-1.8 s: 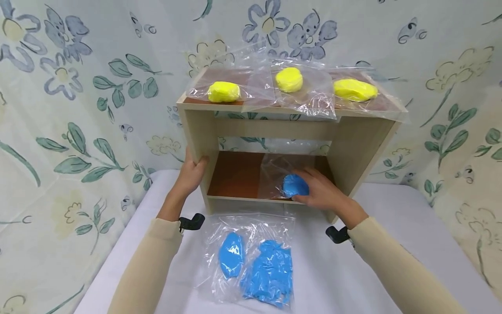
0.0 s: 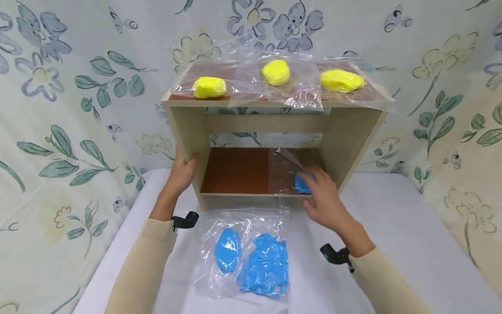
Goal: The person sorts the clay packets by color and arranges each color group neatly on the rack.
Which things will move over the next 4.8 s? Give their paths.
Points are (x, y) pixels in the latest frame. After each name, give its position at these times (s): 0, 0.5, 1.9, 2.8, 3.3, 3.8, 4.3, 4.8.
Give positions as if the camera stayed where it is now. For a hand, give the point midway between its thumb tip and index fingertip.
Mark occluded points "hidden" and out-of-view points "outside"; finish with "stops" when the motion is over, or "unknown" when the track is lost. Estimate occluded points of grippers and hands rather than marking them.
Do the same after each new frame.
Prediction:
large flattened blue clay packet: (264, 265) (264, 265) (263, 268) (266, 265) (268, 263) (272, 264) (280, 262) (282, 260)
right hand: (304, 187) (278, 233) (271, 256) (281, 251) (287, 245) (287, 244) (292, 242) (293, 241)

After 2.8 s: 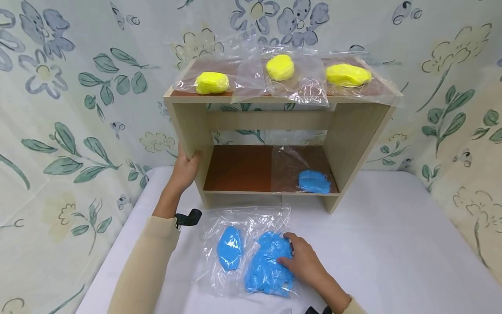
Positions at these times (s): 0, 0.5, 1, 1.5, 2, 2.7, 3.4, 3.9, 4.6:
large flattened blue clay packet: (269, 263) (271, 262) (275, 262) (283, 260) (285, 259) (299, 247) (296, 238) (276, 209) (251, 185)
right hand: (284, 250) (291, 244) (291, 243) (296, 241) (297, 240) (312, 233) (307, 226) (280, 193) (263, 158)

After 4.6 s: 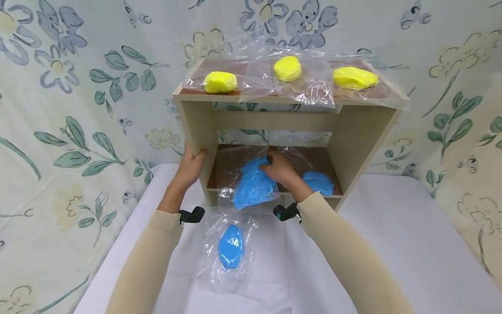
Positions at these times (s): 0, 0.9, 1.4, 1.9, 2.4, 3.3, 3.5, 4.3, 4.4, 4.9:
large flattened blue clay packet: (255, 184) (245, 175) stops
oval blue clay packet: (231, 246) (231, 246) (231, 246) (231, 246) (238, 242) (276, 254) (291, 258) (323, 235) (325, 232) (325, 217)
right hand: (268, 158) (260, 161) (245, 185) (260, 234) (255, 232) (284, 243) (297, 246) (336, 224) (337, 222) (340, 207)

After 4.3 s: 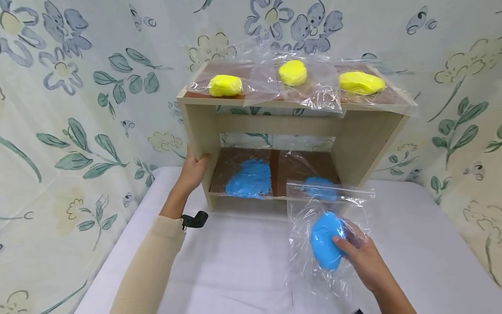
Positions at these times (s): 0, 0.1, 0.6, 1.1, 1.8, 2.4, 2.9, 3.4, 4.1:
oval blue clay packet: (327, 241) (329, 237) (330, 223) (324, 206) (312, 187) (292, 170) (282, 169) (276, 168) (277, 167)
right hand: (340, 229) (341, 227) (344, 212) (337, 196) (326, 178) (305, 161) (295, 160) (291, 161) (294, 155)

